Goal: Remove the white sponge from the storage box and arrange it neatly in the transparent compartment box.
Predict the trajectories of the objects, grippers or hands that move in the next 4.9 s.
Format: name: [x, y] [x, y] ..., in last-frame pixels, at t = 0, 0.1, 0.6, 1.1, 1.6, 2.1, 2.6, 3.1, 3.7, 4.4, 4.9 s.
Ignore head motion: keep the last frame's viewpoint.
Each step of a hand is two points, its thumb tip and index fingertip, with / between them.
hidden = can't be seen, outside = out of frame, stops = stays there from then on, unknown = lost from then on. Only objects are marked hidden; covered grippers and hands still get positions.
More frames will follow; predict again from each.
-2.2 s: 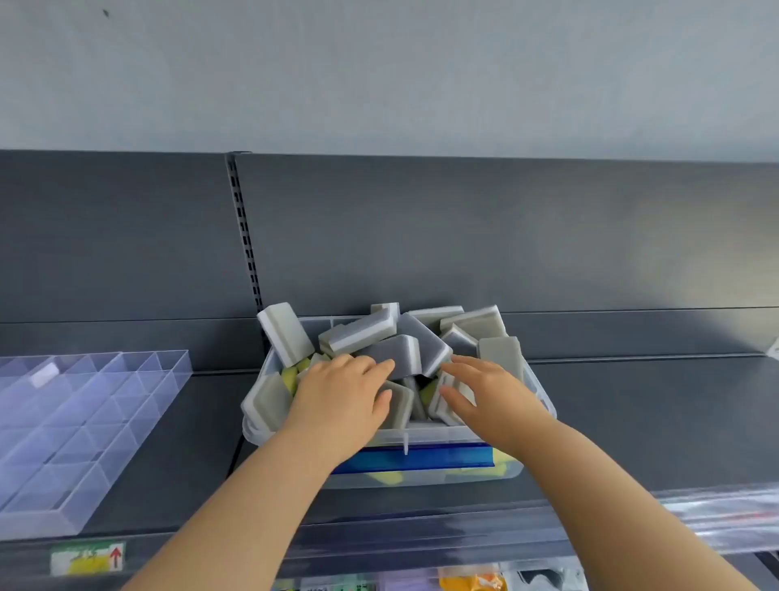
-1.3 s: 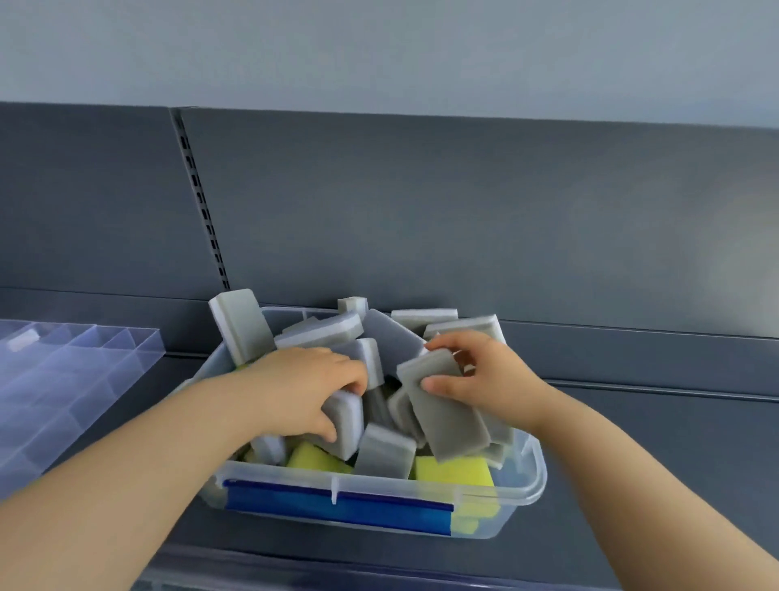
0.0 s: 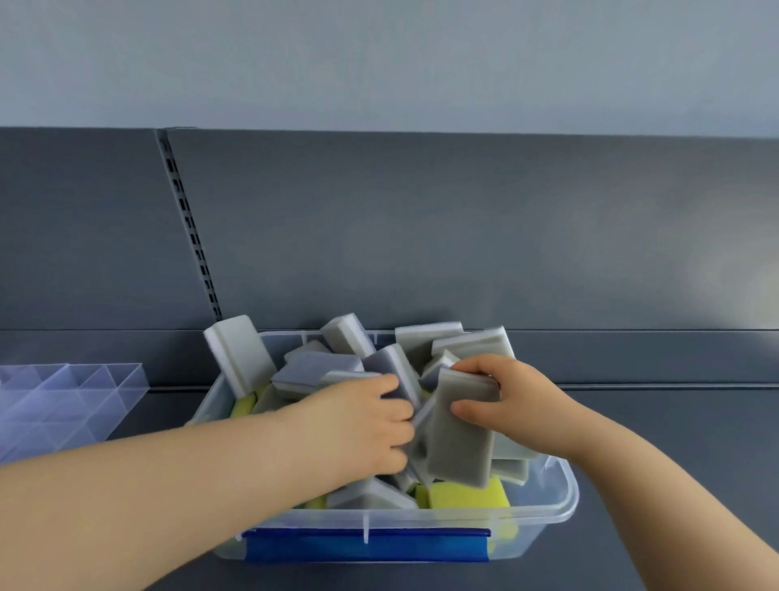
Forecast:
white-grey sponge: [463, 428] [460, 426] [467, 380] [227, 364] outside [10, 355] [43, 351] [77, 360] [96, 372] stops
white-grey sponge: [348, 381] [330, 388] [393, 341] [120, 346] outside outside outside outside outside [40, 359] [62, 371]
left hand: [346, 449]/[382, 442] [373, 447]/[373, 435] [387, 361]/[410, 312] [116, 366]/[134, 307] outside outside outside outside outside [33, 354]/[56, 330] [47, 367]/[71, 350]
right hand: [451, 403]/[442, 369] [450, 402]/[446, 369] [461, 354]/[458, 324] [222, 354]/[217, 303] outside [16, 348]/[15, 318] [40, 343]/[51, 317] [71, 349]/[79, 327] [91, 368]/[98, 346] [90, 372]/[95, 350] [98, 368]/[101, 348]

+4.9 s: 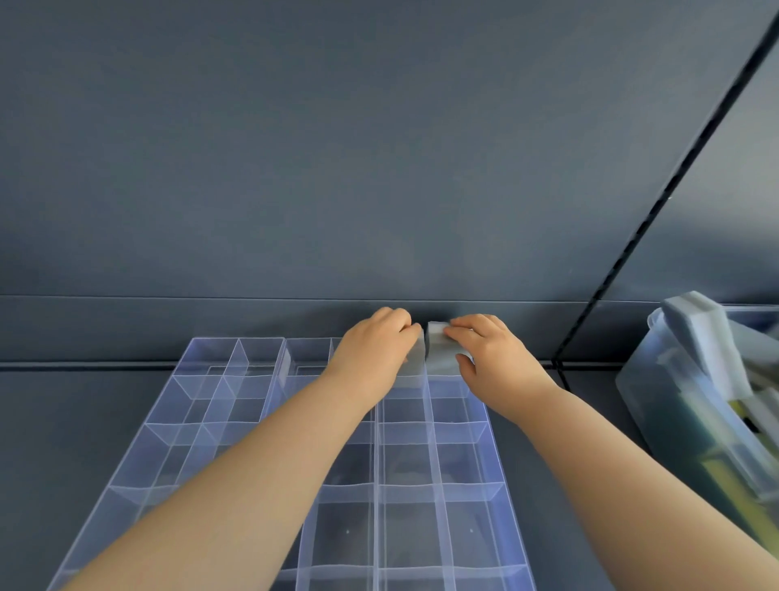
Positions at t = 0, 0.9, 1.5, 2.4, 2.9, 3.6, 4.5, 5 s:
left hand: [393, 346]/[409, 324] [433, 439]/[434, 406] outside outside outside outside outside outside
right hand: [463, 349]/[445, 322] [466, 415]/[459, 376] outside outside outside outside outside outside

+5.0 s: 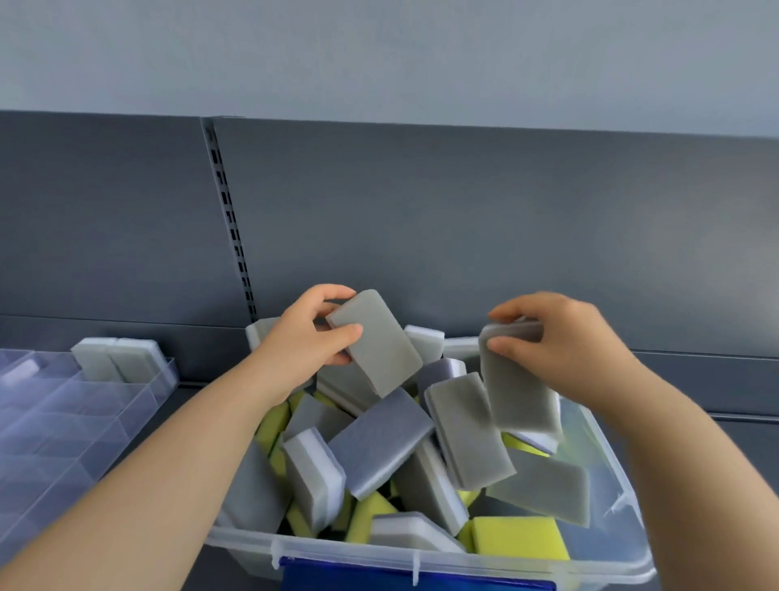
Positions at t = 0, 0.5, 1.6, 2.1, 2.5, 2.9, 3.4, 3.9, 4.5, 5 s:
white-grey sponge: [375, 341] [336, 341] [324, 354] [206, 470] outside outside outside [4, 353] [41, 372] [79, 393]
white-grey sponge: [520, 378] [430, 356] [391, 341] [340, 436] outside outside [50, 377] [92, 375] [109, 394] [112, 397]
left hand: [357, 325]/[356, 295] [321, 327]/[331, 282] [345, 340]/[357, 296] [240, 475]/[244, 403] outside outside outside outside [34, 362]/[60, 331] [69, 383]/[96, 356]
right hand: [493, 337]/[486, 314] [453, 338]/[458, 313] [394, 360]/[410, 265] [332, 459]/[355, 410] outside outside [53, 389]/[40, 351] [95, 365]/[97, 337] [112, 387]/[106, 364] [112, 389]/[108, 365]

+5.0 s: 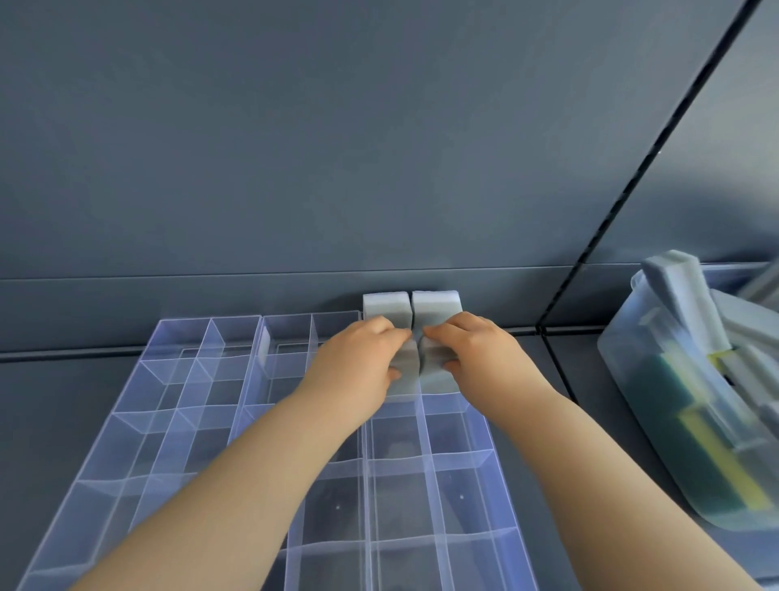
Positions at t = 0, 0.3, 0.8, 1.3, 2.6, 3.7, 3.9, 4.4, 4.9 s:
left hand: [399, 356]/[410, 319] [401, 355]/[413, 310] [453, 535]/[463, 476] outside outside outside outside outside outside
right hand: [449, 357]/[423, 327] [446, 359]/[422, 318] [503, 510]/[505, 441] outside outside outside outside outside outside

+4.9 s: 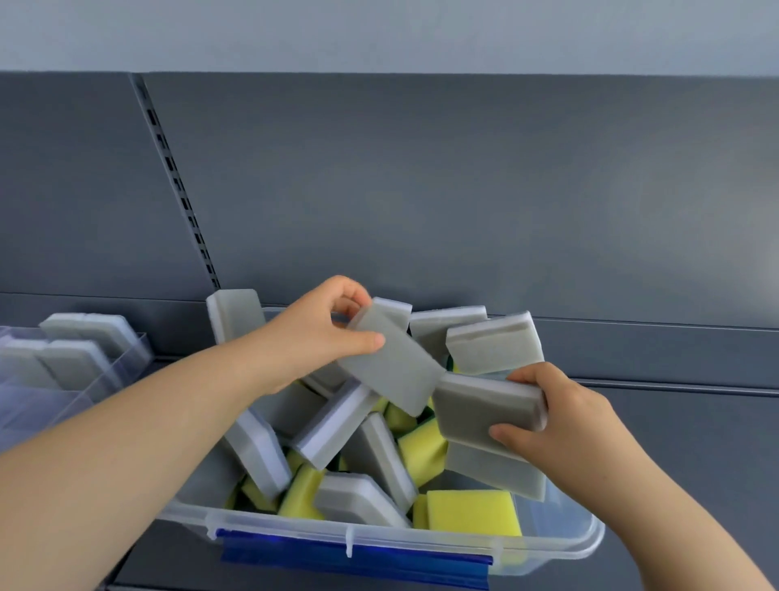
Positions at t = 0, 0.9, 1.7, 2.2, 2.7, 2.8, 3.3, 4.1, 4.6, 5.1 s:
white-grey sponge: [489, 413] [519, 378] [99, 470] outside outside outside [14, 386] [41, 407] stops
white-grey sponge: [392, 361] [449, 354] outside outside outside outside outside outside outside outside
left hand: [384, 336]/[374, 308] [459, 353]/[475, 318] outside outside outside outside outside outside outside outside/[24, 352]
right hand: [488, 423]/[504, 379] [519, 391]/[527, 335] [92, 533]/[81, 433] outside outside outside outside/[5, 343] [26, 398]/[27, 368] stops

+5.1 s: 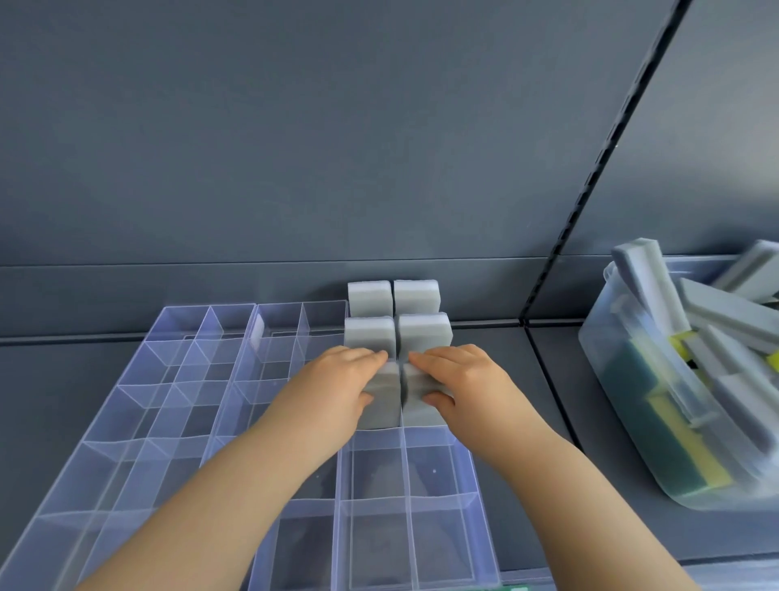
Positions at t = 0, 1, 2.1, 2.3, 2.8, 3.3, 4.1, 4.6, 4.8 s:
white-grey sponge: [424, 394] [437, 384] stops
white-grey sponge: [381, 395] [336, 437] hidden hidden hidden hidden hidden hidden hidden
left hand: [373, 379]/[391, 333] outside/[314, 542] outside outside outside outside outside outside outside
right hand: [427, 387]/[406, 347] outside/[382, 522] outside outside outside outside outside outside outside

